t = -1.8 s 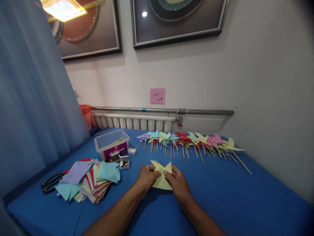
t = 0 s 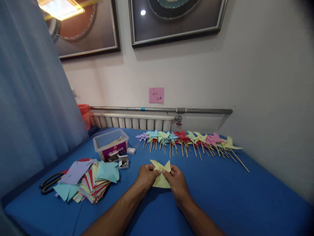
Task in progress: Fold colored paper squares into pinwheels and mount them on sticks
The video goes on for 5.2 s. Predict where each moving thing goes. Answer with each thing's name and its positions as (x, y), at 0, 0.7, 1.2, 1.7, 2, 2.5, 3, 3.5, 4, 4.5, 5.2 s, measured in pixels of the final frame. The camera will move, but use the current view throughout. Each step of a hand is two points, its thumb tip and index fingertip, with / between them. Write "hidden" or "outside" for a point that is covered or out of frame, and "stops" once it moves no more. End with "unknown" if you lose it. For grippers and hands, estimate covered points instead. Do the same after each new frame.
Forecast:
left hand: (162, 171)/(156, 173) (162, 172)/(158, 174) (163, 172)/(158, 174) (163, 172)/(158, 174) (162, 172)/(157, 173) (162, 172)/(157, 173) (163, 171)/(158, 173) (165, 173)/(160, 172) (163, 170)/(161, 167) (158, 165)/(155, 167) (162, 173)/(159, 174)
right hand: (161, 168)/(164, 166) (162, 169)/(166, 166) (163, 171)/(165, 166) (162, 171)/(164, 166) (161, 171)/(164, 166) (163, 171)/(165, 166) (164, 171)/(165, 166) (165, 172)/(166, 166) (164, 173)/(164, 167) (165, 172)/(165, 167) (162, 172)/(164, 167)

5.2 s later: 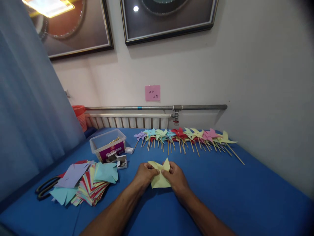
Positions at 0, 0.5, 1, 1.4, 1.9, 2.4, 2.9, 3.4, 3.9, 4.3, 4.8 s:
yellow paper pinwheel: (160, 174) (154, 166) (156, 165) (157, 166) (157, 166) (158, 167) (159, 169) stops
left hand: (161, 171)/(157, 172) (152, 164)/(148, 163) unknown
right hand: (161, 169)/(162, 164) (158, 177)/(157, 162) (160, 168)/(160, 174) (160, 169)/(161, 175) (160, 168)/(161, 174) (160, 166)/(163, 166) (160, 167)/(159, 165) stops

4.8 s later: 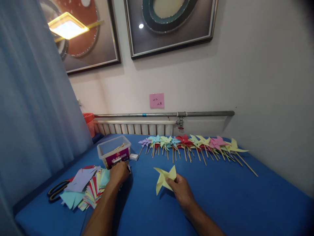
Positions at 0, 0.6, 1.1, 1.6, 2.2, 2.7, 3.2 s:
left hand: (125, 170)/(126, 170) (128, 164)/(128, 165) (148, 178)/(149, 179) (147, 180)/(150, 182) (146, 176)/(148, 178) (156, 174)/(158, 175) (164, 177)/(164, 178)

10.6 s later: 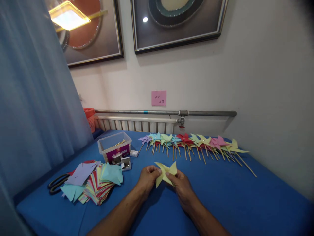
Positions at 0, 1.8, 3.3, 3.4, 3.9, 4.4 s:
yellow paper pinwheel: (165, 174) (165, 173) (170, 170) stops
left hand: (164, 169)/(159, 174) (116, 137)/(114, 141) (154, 162)/(155, 167) (156, 164)/(156, 169) (165, 177)/(164, 180) (164, 179)/(163, 183)

